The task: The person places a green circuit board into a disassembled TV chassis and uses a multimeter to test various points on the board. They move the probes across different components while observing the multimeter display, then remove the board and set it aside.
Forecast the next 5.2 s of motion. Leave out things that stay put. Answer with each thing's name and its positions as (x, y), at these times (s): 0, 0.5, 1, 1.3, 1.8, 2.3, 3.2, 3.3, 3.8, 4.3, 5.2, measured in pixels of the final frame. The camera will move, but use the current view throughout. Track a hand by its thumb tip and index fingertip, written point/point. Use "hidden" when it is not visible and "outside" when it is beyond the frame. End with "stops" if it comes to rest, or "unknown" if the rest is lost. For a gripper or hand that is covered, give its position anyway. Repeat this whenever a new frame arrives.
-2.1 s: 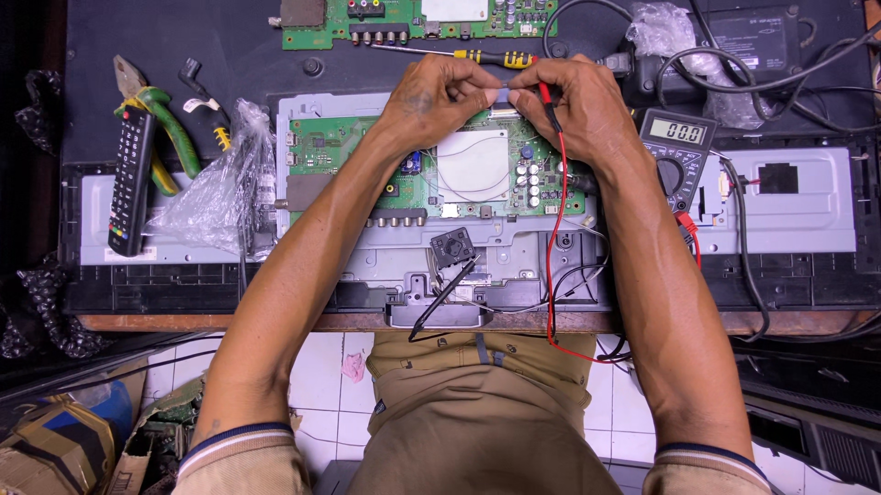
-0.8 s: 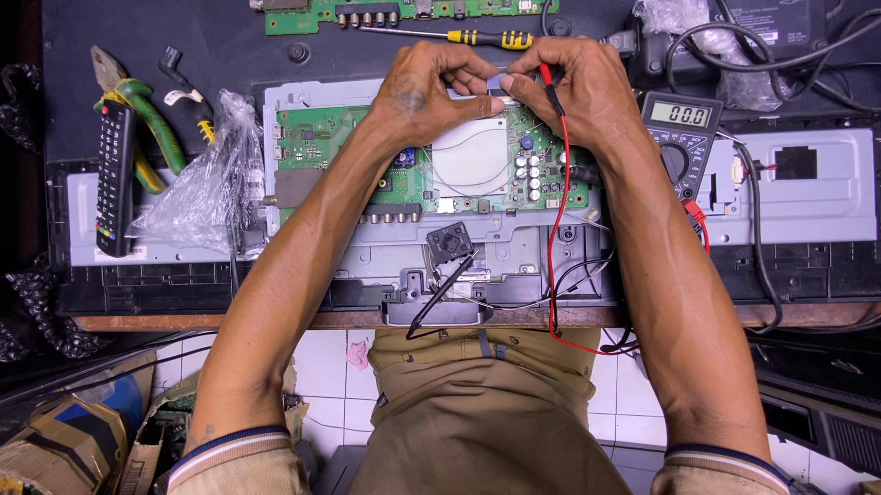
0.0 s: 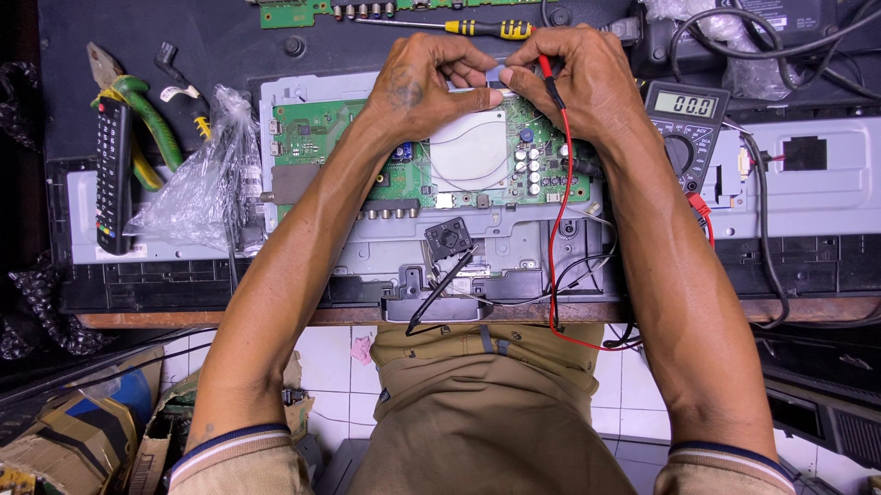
left hand: (504, 97)/(497, 71) (504, 97)/(495, 69) (491, 99)/(493, 68) (493, 100)/(493, 67) (494, 97)/(494, 68) (495, 71)/(499, 62) (504, 97)/(501, 61) (504, 96)/(499, 62) (487, 98)/(496, 62) (493, 70)/(498, 63) (493, 74)/(497, 61)
right hand: (500, 70)/(511, 77) (502, 71)/(510, 76) (498, 71)/(502, 70) (498, 72)/(503, 72) (494, 74)/(503, 72) (516, 63)/(512, 60) (509, 77)/(508, 65) (510, 77)/(507, 68) (506, 73)/(507, 70) (516, 67)/(511, 69) (523, 65)/(511, 70)

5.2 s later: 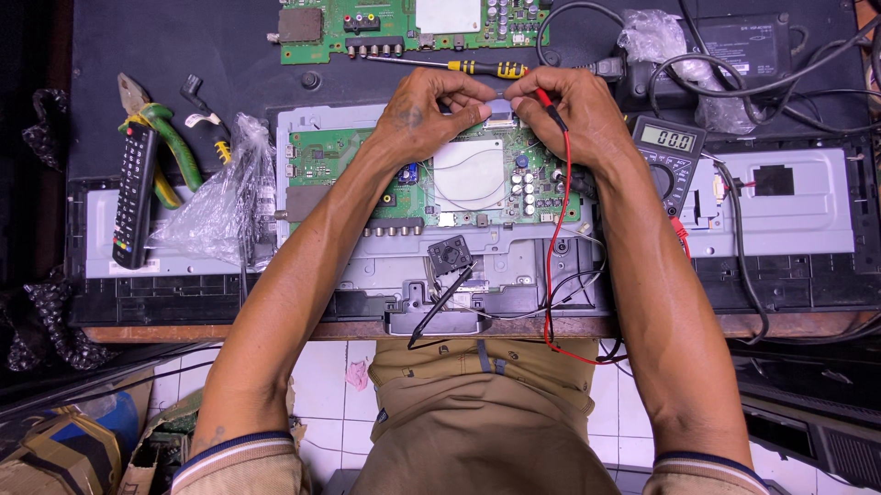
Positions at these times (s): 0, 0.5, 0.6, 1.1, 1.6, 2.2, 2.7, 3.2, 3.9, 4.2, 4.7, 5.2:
red multimeter probe: (549, 106) (545, 110) (543, 109) (541, 109) (543, 108) (568, 79) (595, 134) (577, 151) (508, 135) (506, 132) stops
left hand: (491, 108)/(495, 97) (494, 133)/(496, 102) (496, 130)/(494, 101) (495, 129)/(493, 103) (495, 127)/(494, 101) (495, 127)/(500, 100) (494, 126)/(500, 102) (497, 109)/(501, 104) (510, 106)/(501, 107) (515, 106)/(505, 111) (503, 99)/(491, 112) (514, 95)/(489, 113)
right hand: (517, 101)/(507, 105) (502, 106)/(502, 107) (499, 104)/(506, 112) (497, 105)/(503, 112) (499, 104)/(507, 112) (529, 66)/(523, 69) (559, 125)/(558, 125) (552, 145)/(548, 128) (503, 170)/(489, 130) (500, 164)/(488, 130) (498, 157)/(488, 130) (495, 156)/(486, 126)

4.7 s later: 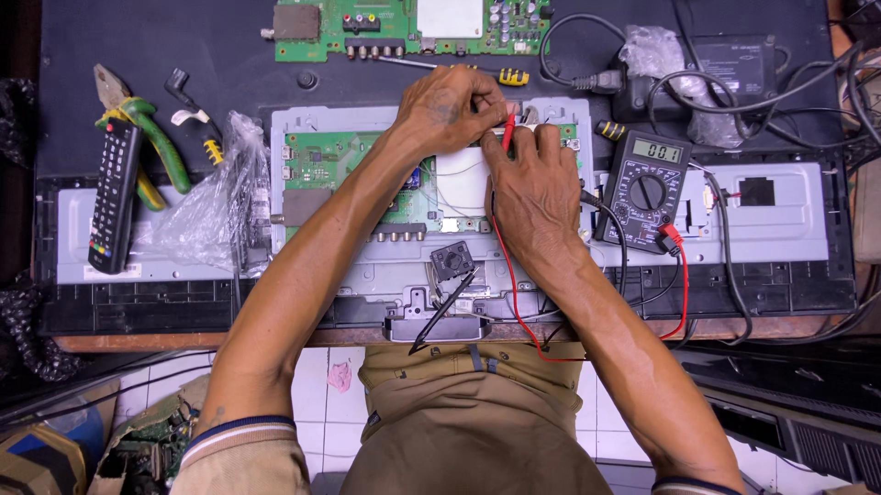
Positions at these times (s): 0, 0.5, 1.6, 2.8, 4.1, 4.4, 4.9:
red multimeter probe: (508, 135) (507, 132) (566, 123) (628, 189) (608, 186) (608, 188) (553, 229)
blue-tipped flat ribbon cable: (507, 113) (507, 110) (505, 114) (506, 115) (503, 113) (503, 116) (503, 130)
black DC power plug with cord: (589, 198) (589, 198) hidden (605, 184) (591, 181) (586, 184) (599, 192)
left hand: (507, 105)/(494, 117) (517, 100)/(491, 118) (498, 114)/(481, 122) (507, 131)/(510, 99) (507, 132)/(512, 102) (506, 134)/(512, 103) (480, 163)/(482, 119)
right hand: (502, 162)/(492, 135) (498, 161)/(491, 132) (539, 125)/(534, 96) (633, 194)/(613, 173) (620, 188)/(596, 179) (620, 197)/(590, 173) (536, 232)/(527, 214)

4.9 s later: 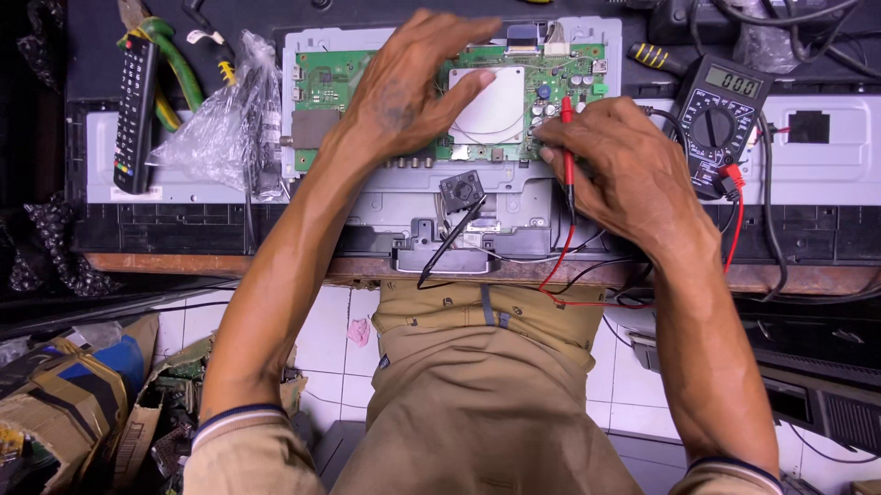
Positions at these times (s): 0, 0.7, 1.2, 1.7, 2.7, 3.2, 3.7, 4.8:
red multimeter probe: (567, 148) (561, 163) (549, 171) (514, 195) (505, 196) stops
left hand: (491, 72)/(496, 22) (423, 126)/(420, 84) (450, 185)/(446, 168) (436, 186)/(445, 178) (454, 189)/(447, 182) stops
right hand: (548, 151)/(540, 133) (539, 165)/(531, 145) (527, 173)/(521, 156) (493, 208)/(487, 180) (485, 214)/(476, 185) stops

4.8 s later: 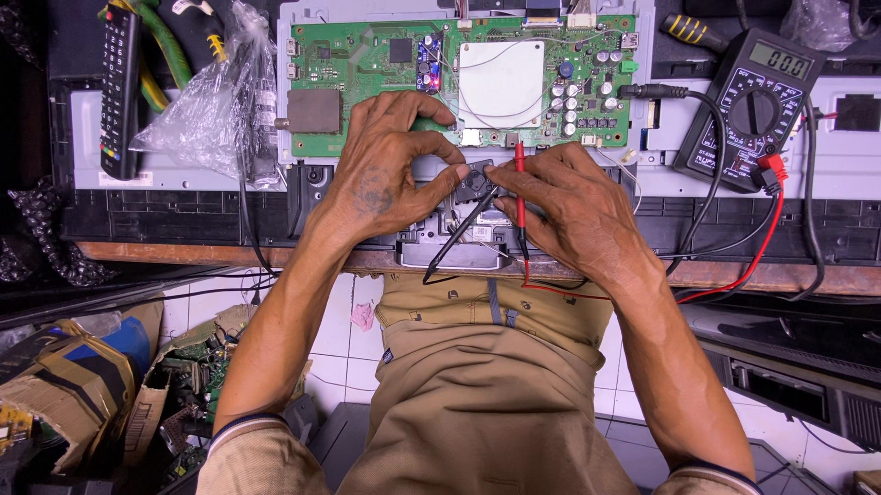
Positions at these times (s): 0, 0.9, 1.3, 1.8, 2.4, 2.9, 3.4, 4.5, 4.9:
red multimeter probe: (520, 186) (664, 91) (670, 82) (693, 38) (555, 18) (551, 22) (550, 19) (553, 21) (552, 29)
black DC power plug with cord: (654, 92) (646, 85) (643, 85) (664, 82) (690, 78) stops
left hand: (464, 172)/(460, 166) (623, 125)/(626, 89) (616, 101)/(637, 80) outside (552, 2)/(553, 1) outside/(519, 11) (503, 10)/outside (553, 6)/(543, 7) (553, 4)/(546, 7)
right hand: (501, 204)/(490, 172) (638, 104)/(637, 74) (666, 102)/(655, 90) (678, 41)/(675, 16) (551, 52)/(546, 34) (543, 63)/(524, 21) (541, 66)/(525, 20) (559, 60)/(537, 7) (545, 64)/(529, 25)

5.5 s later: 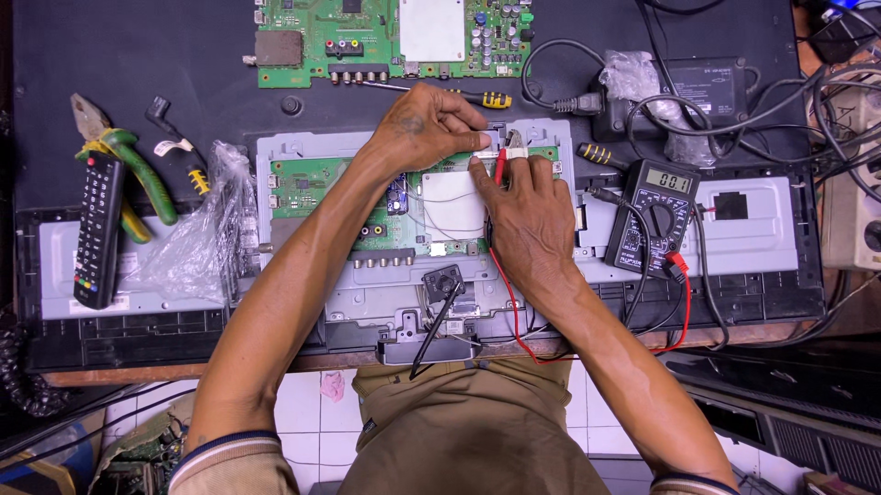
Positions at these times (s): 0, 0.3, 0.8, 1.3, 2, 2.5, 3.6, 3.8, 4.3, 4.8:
red multimeter probe: (500, 168) (500, 167) (499, 166) (519, 169) (520, 169) (520, 170) (528, 171) (548, 146) (528, 150) (522, 148)
left hand: (491, 142)/(486, 128) (489, 141)/(486, 132) (484, 138)/(485, 128) (489, 140)/(491, 132) (486, 137)/(490, 132) (488, 136)/(489, 132) (485, 126)/(491, 125) (481, 130)/(490, 122) (483, 128)/(491, 123) (473, 133)/(483, 122)
right hand: (497, 195)/(476, 160) (496, 194)/(476, 159) (499, 188)/(474, 168) (504, 197)/(498, 164) (501, 197)/(500, 160) (499, 199)/(500, 161) (515, 177)/(507, 146) (556, 167)/(516, 125) (518, 125)/(513, 108) (513, 130)/(498, 123)

